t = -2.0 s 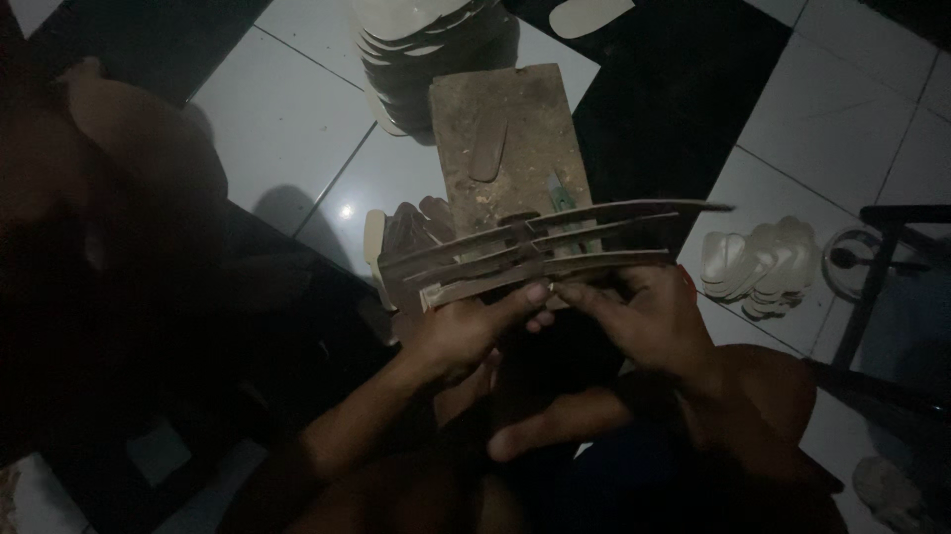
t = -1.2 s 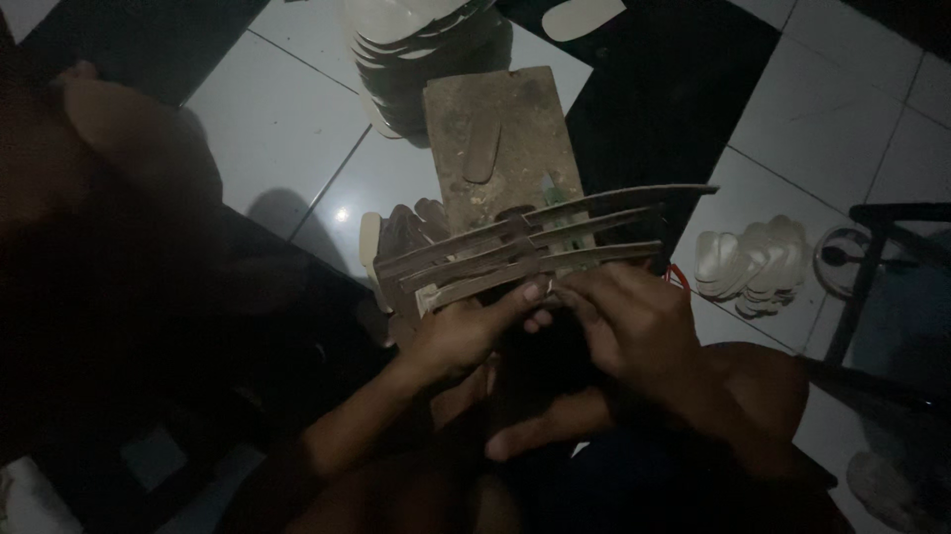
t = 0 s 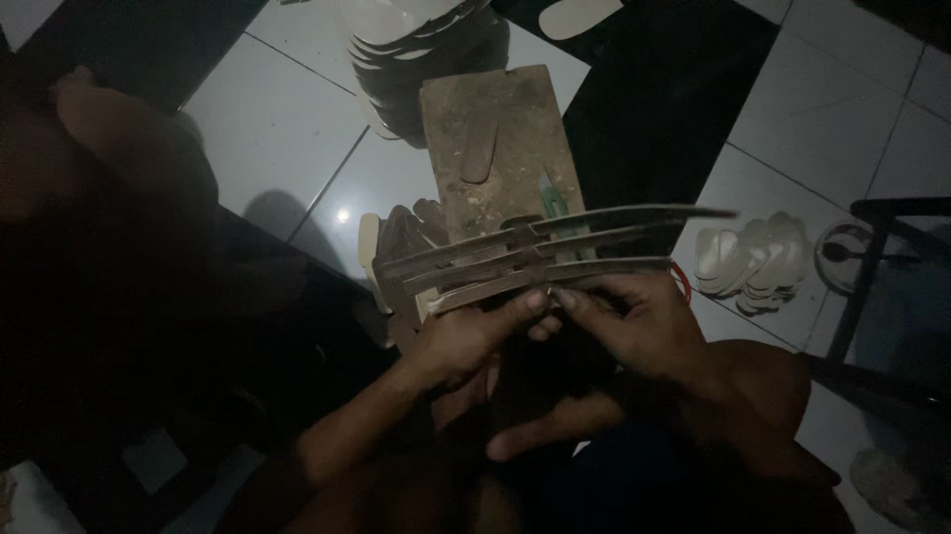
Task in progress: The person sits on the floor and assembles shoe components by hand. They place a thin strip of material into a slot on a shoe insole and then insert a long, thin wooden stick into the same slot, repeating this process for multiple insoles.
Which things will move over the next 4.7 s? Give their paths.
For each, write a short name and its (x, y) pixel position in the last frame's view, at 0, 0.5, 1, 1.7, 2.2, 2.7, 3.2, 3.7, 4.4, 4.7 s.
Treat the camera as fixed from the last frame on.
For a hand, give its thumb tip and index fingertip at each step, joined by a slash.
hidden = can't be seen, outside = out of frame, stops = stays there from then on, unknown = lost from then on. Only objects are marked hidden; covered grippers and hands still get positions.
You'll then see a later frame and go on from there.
brown slotted sandal upper with cross straps: (530, 252) (533, 273) (552, 279) (562, 264) (569, 261) (575, 269) (592, 280) (577, 250) stops
thin brown strap with cream underside: hidden hidden (609, 238) hidden hidden (591, 374) (601, 384) (597, 381) (590, 358) hidden
left hand: (543, 299)/(552, 300) (541, 307)/(540, 298) (524, 316)/(534, 304) (533, 305)/(548, 294) (539, 302)/(538, 299) (534, 314)/(546, 291) (539, 314)/(551, 294) (537, 304)/(545, 285) (535, 300)/(546, 282) (543, 309)/(537, 274)
right hand: (568, 302)/(555, 291) (562, 301)/(560, 287) (564, 300)/(560, 300) (566, 301)/(554, 285) (576, 307)/(564, 289) (582, 306)/(559, 308) (576, 312)/(555, 312) (579, 296)/(554, 299) (571, 298)/(566, 280) (573, 300)/(570, 286)

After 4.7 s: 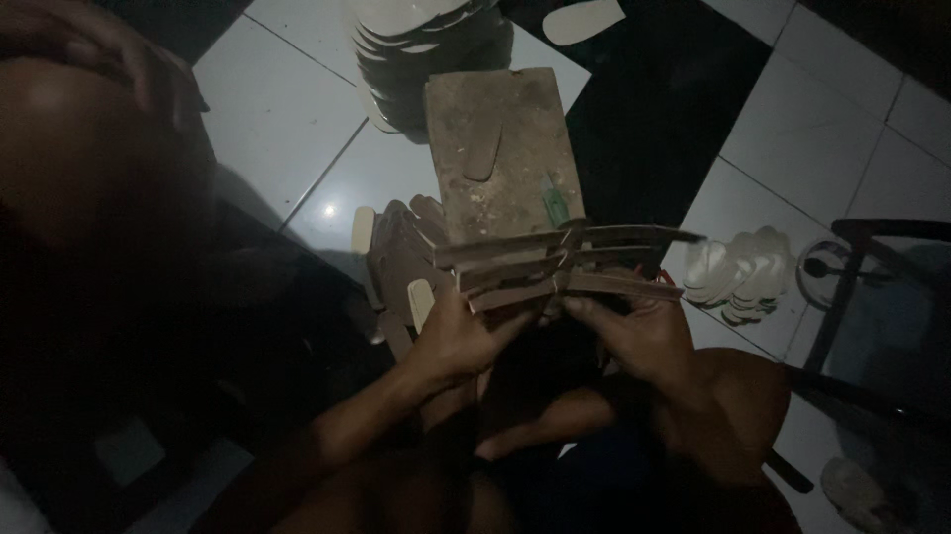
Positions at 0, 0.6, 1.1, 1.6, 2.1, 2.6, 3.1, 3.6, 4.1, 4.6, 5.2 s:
brown slotted sandal upper with cross straps: (569, 257) (566, 245) (572, 255) (580, 267) (594, 290) (582, 254) (579, 250) (583, 247) (577, 241) (577, 257) (589, 279)
thin brown strap with cream underside: hidden hidden hidden (575, 378) (582, 368) (590, 357) (588, 351) (587, 345) (579, 347) hidden hidden
left hand: (537, 310)/(533, 276) (533, 301)/(535, 287) (537, 305)/(548, 297) (539, 304)/(538, 277) (535, 325)/(521, 283) (539, 304)/(545, 284) (533, 308)/(539, 292) (546, 303)/(552, 276) (539, 303)/(543, 267) (541, 302)/(537, 276) (550, 316)/(554, 285)
right hand: (567, 303)/(565, 289) (568, 299)/(567, 278) (560, 307)/(561, 293) (576, 311)/(561, 300) (580, 323)/(566, 313) (578, 295)/(570, 278) (567, 299)/(568, 278) (572, 296)/(568, 283) (575, 291)/(566, 282) (572, 299)/(569, 286) (592, 314)/(585, 294)

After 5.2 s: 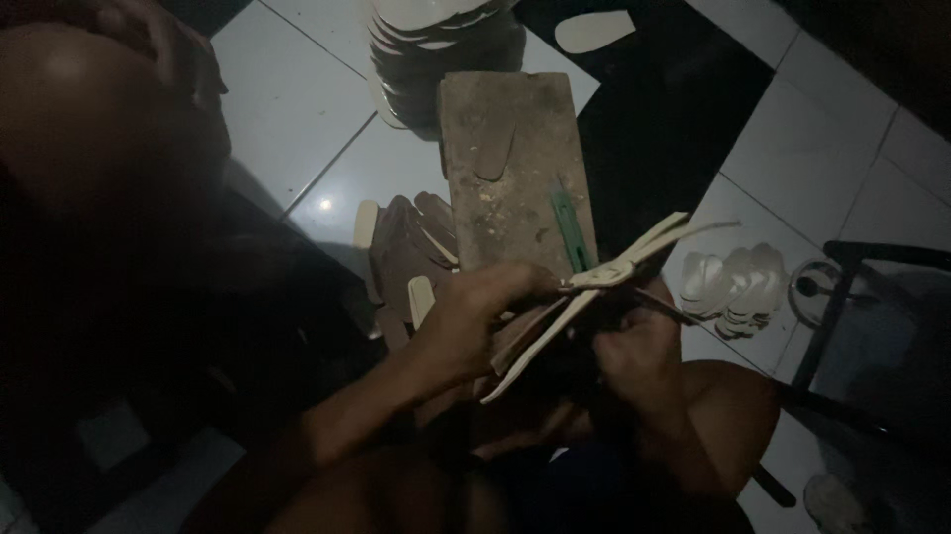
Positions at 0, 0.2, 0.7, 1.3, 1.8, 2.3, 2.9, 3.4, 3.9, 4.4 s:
brown slotted sandal upper with cross straps: (591, 285) (588, 290) (609, 413) (624, 363) (603, 311) (595, 287) (583, 258) (573, 262) (590, 266) (567, 273)
thin brown strap with cream underside: hidden hidden hidden hidden hidden (590, 384) (609, 383) (612, 373) (593, 385) hidden
left hand: (553, 319)/(559, 288) (550, 318)/(547, 302) (563, 364)/(574, 344) (565, 349)/(568, 322) (565, 345)/(563, 323) (550, 330)/(552, 307) (548, 313)/(550, 282) (535, 315)/(545, 273) (542, 304)/(548, 297) (542, 327)/(544, 306)
right hand: (591, 320)/(584, 299) (590, 323)/(586, 292) (637, 437)/(596, 345) (603, 333)/(583, 312) (587, 346)/(564, 329) (588, 327)/(565, 320) (593, 318)/(576, 300) (583, 314)/(568, 300) (585, 306)/(568, 300) (570, 307)/(562, 310)

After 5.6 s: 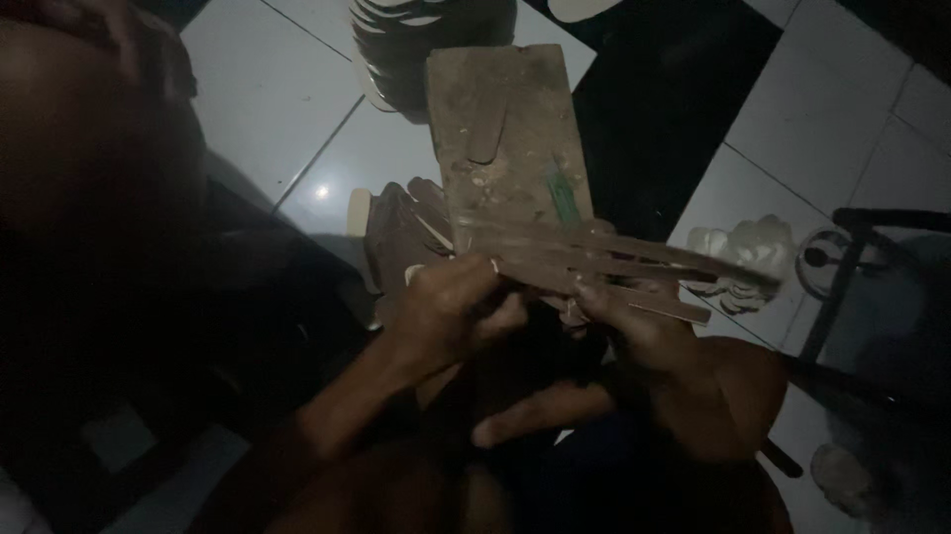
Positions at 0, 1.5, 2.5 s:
brown slotted sandal upper with cross straps: (587, 264) (582, 247) (511, 219)
thin brown strap with cream underside: (557, 304) (527, 291) (521, 261)
left hand: (516, 303)/(516, 278) (496, 265)/(487, 248) (489, 240)/(500, 238)
right hand: (586, 279)/(578, 288) (574, 265)/(571, 240) (563, 256)/(546, 253)

